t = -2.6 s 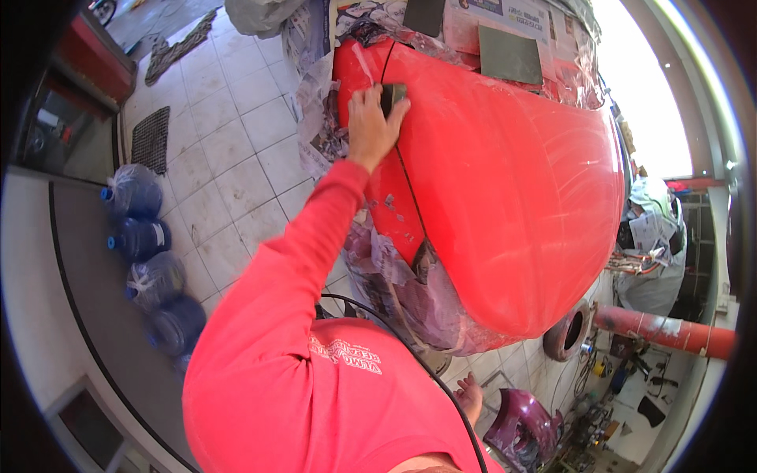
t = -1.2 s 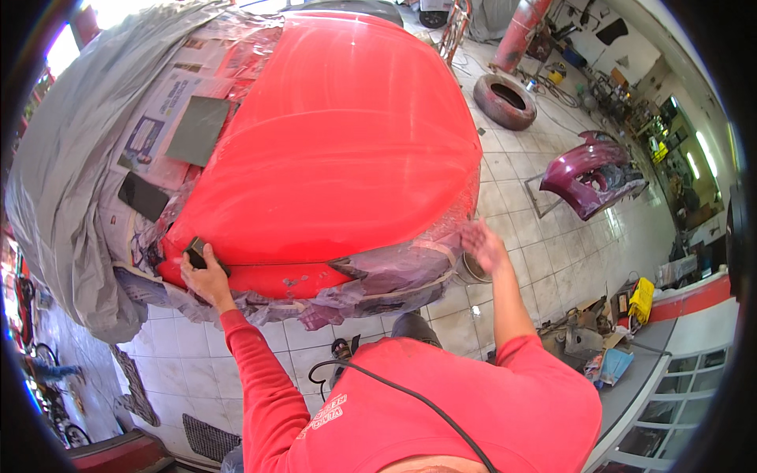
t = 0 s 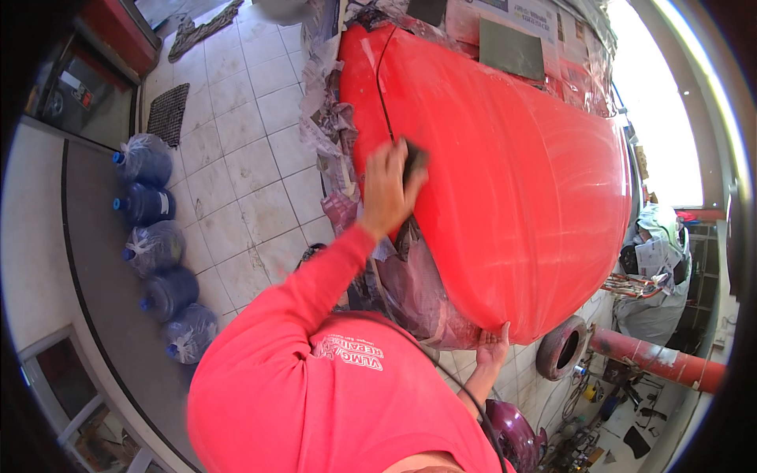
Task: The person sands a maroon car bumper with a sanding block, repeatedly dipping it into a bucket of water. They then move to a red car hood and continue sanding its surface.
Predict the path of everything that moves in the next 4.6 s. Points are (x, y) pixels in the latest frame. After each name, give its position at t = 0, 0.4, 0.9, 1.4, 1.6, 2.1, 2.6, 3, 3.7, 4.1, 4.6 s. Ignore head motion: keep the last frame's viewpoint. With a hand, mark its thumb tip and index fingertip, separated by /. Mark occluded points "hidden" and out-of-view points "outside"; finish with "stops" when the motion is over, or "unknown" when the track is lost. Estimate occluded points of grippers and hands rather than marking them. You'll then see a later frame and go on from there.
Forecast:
black sanding block: (413, 162) (410, 142) (412, 161) (398, 67) (398, 67) (409, 148) (418, 151) (421, 193) (438, 218) (418, 131) (390, 104)
left hand: (420, 159)/(399, 129) (416, 149)/(397, 120) (415, 164)/(405, 131) (406, 77)/(391, 52) (406, 79)/(391, 54) (411, 152)/(405, 118) (413, 156)/(406, 125) (415, 194)/(413, 167) (436, 230)/(440, 202) (416, 153)/(411, 123) (400, 105)/(385, 79)

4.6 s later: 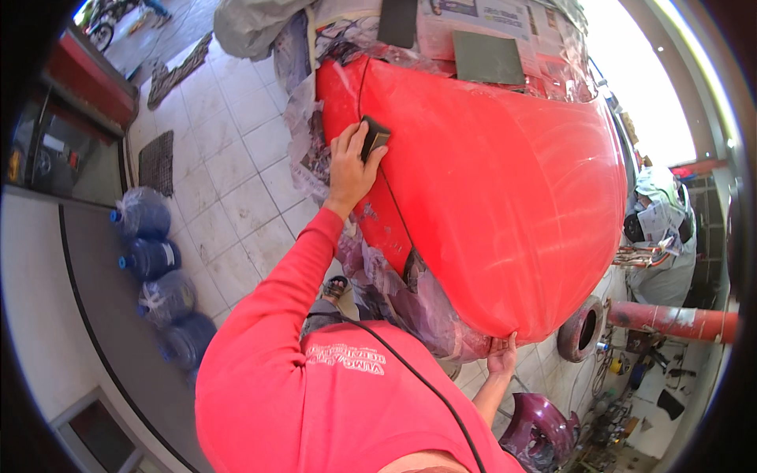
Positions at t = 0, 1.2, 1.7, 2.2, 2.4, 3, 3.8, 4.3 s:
black sanding block: (374, 138) (396, 167) (426, 244) (402, 207) (413, 224) (368, 130) (361, 73) (346, 87)
left hand: (383, 139)/(364, 114) (418, 195)/(414, 171) (444, 242)/(411, 228) (419, 202)/(382, 200) (426, 212)/(392, 205) (378, 113)/(346, 115) (375, 82)/(356, 65) (364, 95)/(355, 80)
right hand: (516, 332)/(509, 327) (508, 322)/(497, 325) (518, 356)/(508, 360) (519, 355)/(510, 360) (514, 353)/(505, 358) (452, 381)/(447, 389) (432, 374)/(428, 380) (415, 375)/(412, 383)

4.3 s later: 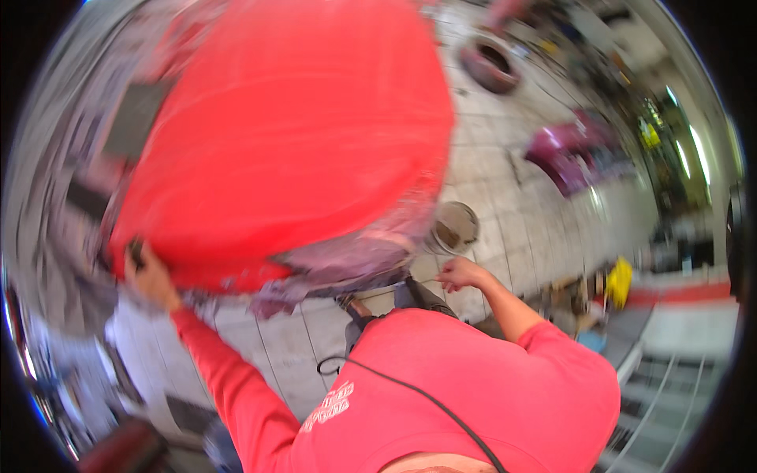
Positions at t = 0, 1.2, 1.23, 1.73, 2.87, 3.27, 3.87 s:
black sanding block: (137, 253) (235, 171) (235, 171) (235, 171) (235, 171) hidden hidden
black mesh pouch with cable: hidden hidden hidden hidden (535, 245) (612, 200) (643, 185)
left hand: (144, 242)/(133, 243) (437, 308)/(435, 302) (436, 305)/(433, 299) (404, 320)/(393, 319) (537, 239)/(531, 237) (616, 187)/(613, 185) (644, 176)/(643, 175)
right hand: (434, 279)/(444, 284) (475, 324)/(465, 325) (479, 325)/(470, 325) (531, 336)/(527, 329) (541, 342)/(537, 342) (581, 320)/(580, 320) (615, 262)/(610, 261)

